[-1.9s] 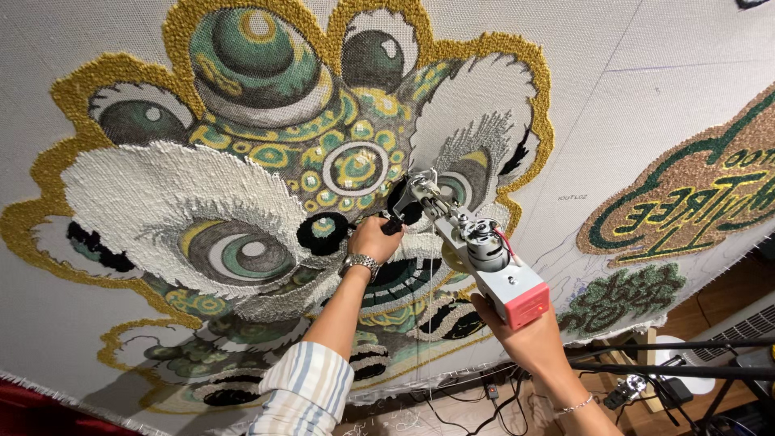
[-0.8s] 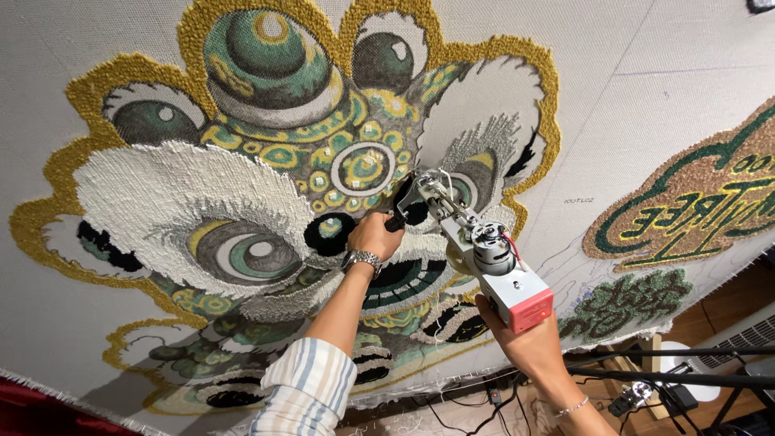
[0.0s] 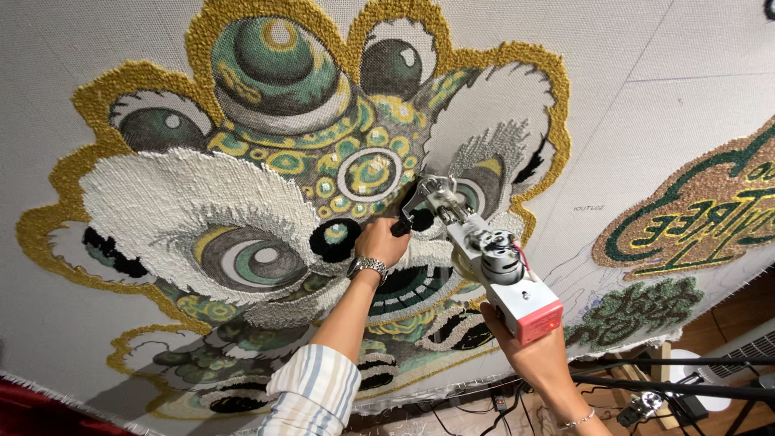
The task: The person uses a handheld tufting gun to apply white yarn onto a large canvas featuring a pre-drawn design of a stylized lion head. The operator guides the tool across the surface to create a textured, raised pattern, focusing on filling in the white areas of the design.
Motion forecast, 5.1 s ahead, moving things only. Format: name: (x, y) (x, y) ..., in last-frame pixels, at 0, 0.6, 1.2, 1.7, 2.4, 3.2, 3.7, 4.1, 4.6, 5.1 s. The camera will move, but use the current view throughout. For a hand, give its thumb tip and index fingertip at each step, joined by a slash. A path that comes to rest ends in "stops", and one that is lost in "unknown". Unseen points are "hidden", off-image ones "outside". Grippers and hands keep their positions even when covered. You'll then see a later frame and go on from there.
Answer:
red and silver tufting gun: (503, 270) (507, 268) (503, 266) (503, 264) (503, 258) (509, 254) (513, 255) (513, 252) (510, 247) (512, 243)
left hand: (409, 234)/(403, 229) (408, 231)/(397, 218) (407, 229)/(400, 225) (408, 225)/(401, 224) (408, 220)/(401, 216) (409, 215)/(400, 206) (407, 214)/(395, 200) (405, 211)/(398, 200) (413, 206)/(406, 202) (414, 205)/(402, 194)
right hand: (484, 308)/(495, 294) (488, 303)/(494, 321) (482, 308)/(491, 311) (484, 306)/(499, 290) (487, 300)/(503, 284) (493, 294)/(498, 294) (494, 286)/(492, 298) (493, 288)/(493, 299) (494, 293)/(508, 276) (504, 291)/(514, 271)

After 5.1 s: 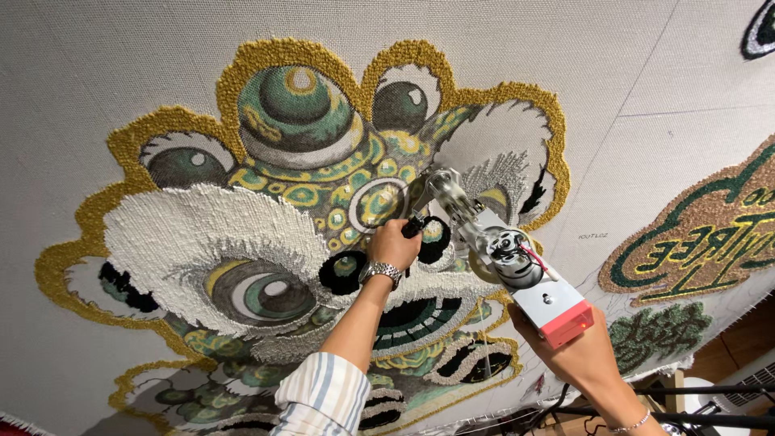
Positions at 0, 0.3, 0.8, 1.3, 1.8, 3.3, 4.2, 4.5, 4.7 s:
red and silver tufting gun: (516, 269) (523, 262) (531, 256) (534, 254) (532, 253) (543, 242) (556, 233) (548, 226) (549, 226)
left hand: (420, 234)/(408, 224) (419, 231)/(408, 222) (418, 228)/(411, 228) (415, 225)/(404, 212) (417, 222)/(408, 216) (421, 213)/(410, 202) (426, 206)/(413, 195) (419, 203)/(407, 193) (416, 203)/(409, 195)
right hand: (512, 314)/(521, 294) (512, 309)/(523, 291) (515, 298)/(518, 305) (519, 287)/(509, 303) (514, 299)/(517, 301) (534, 277)/(519, 293) (539, 269)/(533, 284) (537, 264)/(525, 279) (541, 263)/(524, 279)

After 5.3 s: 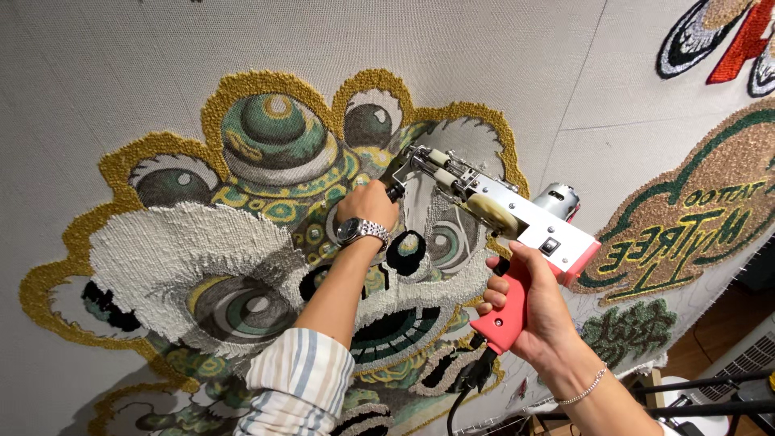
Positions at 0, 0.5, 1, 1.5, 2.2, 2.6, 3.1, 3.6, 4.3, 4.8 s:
red and silver tufting gun: (518, 223) (523, 225) (521, 226) (520, 227) (521, 225) (521, 221) (524, 212) (529, 213) (533, 206) (535, 208)
left hand: (392, 205)/(382, 203) (396, 208)/(386, 206) (402, 209)/(393, 203) (404, 207)/(393, 197) (403, 205)/(394, 198) (401, 203)/(395, 199) (399, 194)/(391, 191) (402, 193)/(394, 191) (406, 190)/(396, 186) (407, 186)/(401, 187)
right hand: (515, 244)/(496, 262) (517, 252)/(498, 270) (503, 259)/(493, 275) (502, 259)/(495, 274) (506, 255)/(498, 274) (510, 253)/(495, 270) (512, 246)/(496, 261) (518, 243)/(502, 260) (522, 239)/(504, 256) (524, 238)/(508, 258)

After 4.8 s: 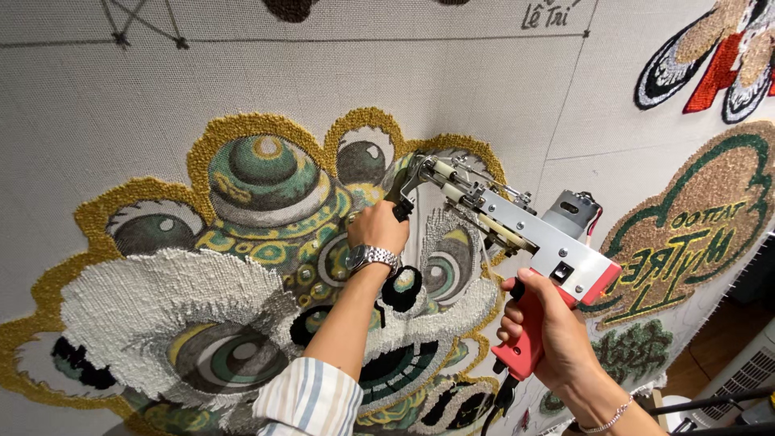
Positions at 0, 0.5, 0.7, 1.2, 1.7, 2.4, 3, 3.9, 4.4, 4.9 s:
red and silver tufting gun: (533, 240) (535, 239) (536, 241) (594, 257) (646, 314) (598, 349) (599, 357) (610, 368) stops
left hand: (403, 220)/(397, 221) (408, 218)/(400, 213) (413, 218)/(403, 212) (489, 250)/(492, 244) (527, 295)/(531, 290) (486, 360)/(492, 361) (496, 361)/(495, 367) (494, 360)/(490, 362) (488, 363)/(490, 357) (493, 364)/(495, 365)
right hand: (525, 272)/(510, 292) (525, 275)/(512, 292) (526, 276)/(515, 290) (621, 303)/(580, 300) (682, 371)/(628, 361) (629, 371)/(617, 388) (632, 382)/(619, 392) (661, 406)/(618, 418) (659, 403)/(622, 417) (656, 401)/(613, 416)

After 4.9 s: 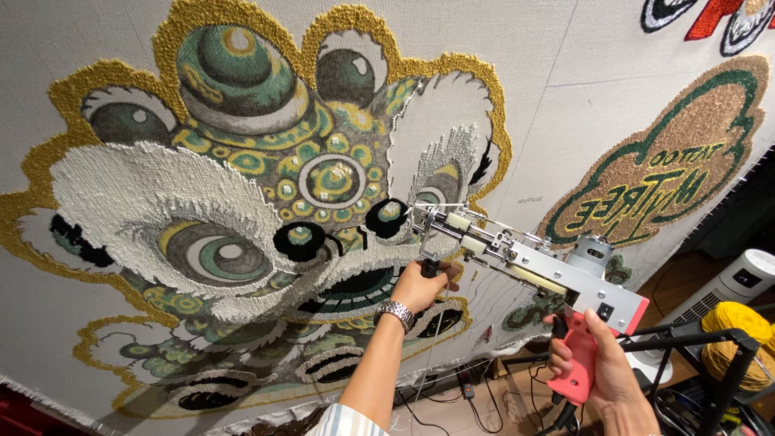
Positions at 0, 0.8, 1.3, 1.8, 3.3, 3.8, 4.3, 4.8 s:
red and silver tufting gun: (555, 279) (543, 280) (517, 269) (512, 266) (447, 250) stops
left hand: (453, 274)/(455, 275) (447, 271)/(441, 272) (436, 260)/(429, 262) (434, 258)/(425, 260) (376, 222)/(363, 226) (375, 218)/(363, 220) (374, 215)/(364, 221) (375, 210)/(367, 217)
right hand: (589, 310)/(550, 321) (561, 315)/(537, 321) (528, 299)/(510, 309) (523, 296)/(512, 301) (432, 290)/(442, 281) stops

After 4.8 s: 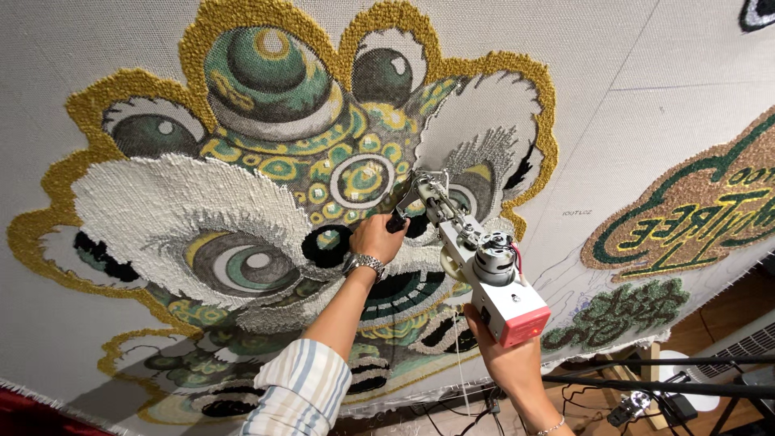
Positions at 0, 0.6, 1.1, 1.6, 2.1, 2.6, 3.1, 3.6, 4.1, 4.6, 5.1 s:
red and silver tufting gun: (489, 266) (490, 261) (499, 254) (544, 273) (594, 296) (563, 302) (555, 298) (556, 296) (559, 295) (549, 284) (499, 273)
left hand: (408, 222)/(398, 228) (406, 214)/(396, 226) (409, 210)/(398, 219) (462, 237)/(456, 229) (487, 251)/(491, 253) (470, 279)/(468, 286) (455, 285)/(454, 290) (457, 286)/(452, 290) (460, 278)/(464, 281) (460, 269)/(459, 275) (441, 236)/(428, 247)
right hand: (468, 314)/(480, 301) (467, 311)/(479, 300) (472, 307)/(480, 298) (528, 317)/(530, 314) (615, 355)/(575, 334) (582, 357)/(559, 342) (570, 347)/(550, 340) (573, 345)/(548, 340) (575, 343)/(546, 341) (559, 332)/(534, 333) (481, 323)/(498, 303)

